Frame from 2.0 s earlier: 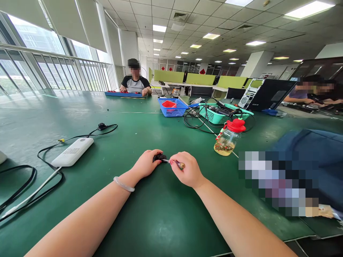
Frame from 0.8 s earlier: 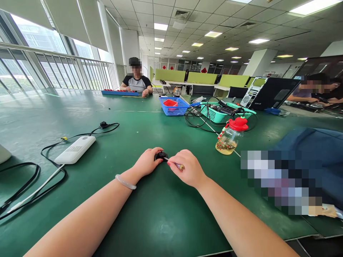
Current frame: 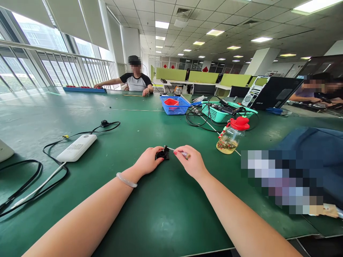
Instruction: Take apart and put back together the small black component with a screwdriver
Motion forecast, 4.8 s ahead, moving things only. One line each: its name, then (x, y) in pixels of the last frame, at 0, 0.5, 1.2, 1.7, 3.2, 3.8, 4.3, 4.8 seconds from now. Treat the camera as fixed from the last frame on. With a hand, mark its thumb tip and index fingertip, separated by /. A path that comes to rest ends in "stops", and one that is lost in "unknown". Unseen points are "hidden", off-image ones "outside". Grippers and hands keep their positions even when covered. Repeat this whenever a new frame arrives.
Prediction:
small screwdriver: (179, 152) (180, 154) (178, 157) (173, 163) (180, 148) (174, 150) (183, 146) (183, 148)
black component housing: (162, 154) (162, 155) (162, 156) (162, 156) (164, 154) (156, 153) (158, 157) (135, 180)
left hand: (163, 159)/(165, 150) (162, 159)/(165, 151) (163, 159)/(165, 151) (165, 161)/(166, 152) (164, 155)/(164, 147) (160, 155)/(159, 151) (164, 159)/(166, 153) (141, 181)/(144, 174)
right hand: (176, 151)/(175, 154) (175, 153)/(176, 157) (174, 155)/(173, 160) (168, 162)/(168, 168) (179, 148)/(176, 147) (174, 153)/(170, 150) (186, 144)/(182, 145) (184, 146)/(181, 147)

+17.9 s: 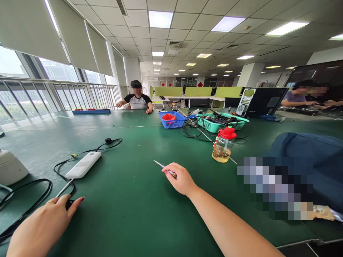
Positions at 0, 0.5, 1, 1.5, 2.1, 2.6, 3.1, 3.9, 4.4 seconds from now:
small screwdriver: (166, 169) (166, 168) (165, 169) (173, 165) (168, 176) (162, 187) (165, 179) (165, 176) (174, 165)
right hand: (166, 172)/(162, 173) (167, 172)/(162, 173) (166, 172)/(161, 172) (171, 165)/(170, 169) (167, 174)/(164, 178) (160, 189)/(161, 190) (161, 178)/(163, 183) (163, 175)/(162, 179) (170, 164)/(171, 167)

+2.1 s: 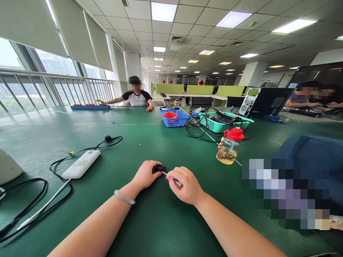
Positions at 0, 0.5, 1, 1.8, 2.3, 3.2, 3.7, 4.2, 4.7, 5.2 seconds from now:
small screwdriver: (173, 179) (166, 191) (169, 183) (170, 179) (179, 167) (180, 170) (179, 172) (174, 179) (177, 174) (178, 169)
right hand: (171, 178)/(168, 181) (163, 192)/(165, 194) (166, 181)/(167, 186) (167, 178)/(166, 182) (174, 166)/(175, 169) (176, 163)/(177, 173) (175, 165)/(176, 175) (168, 177)/(169, 183) (173, 171)/(171, 178) (176, 166)/(173, 171)

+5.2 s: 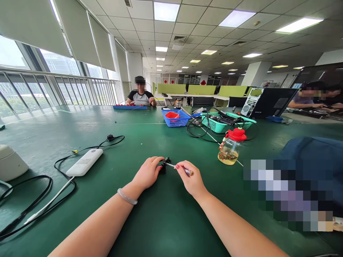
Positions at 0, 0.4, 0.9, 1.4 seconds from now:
left hand: (160, 165)/(164, 159) (155, 166)/(158, 166) (162, 170)/(163, 165) (164, 172)/(164, 163)
right hand: (177, 165)/(175, 170) (180, 164)/(178, 162) (176, 167)/(173, 164) (184, 159)/(180, 161)

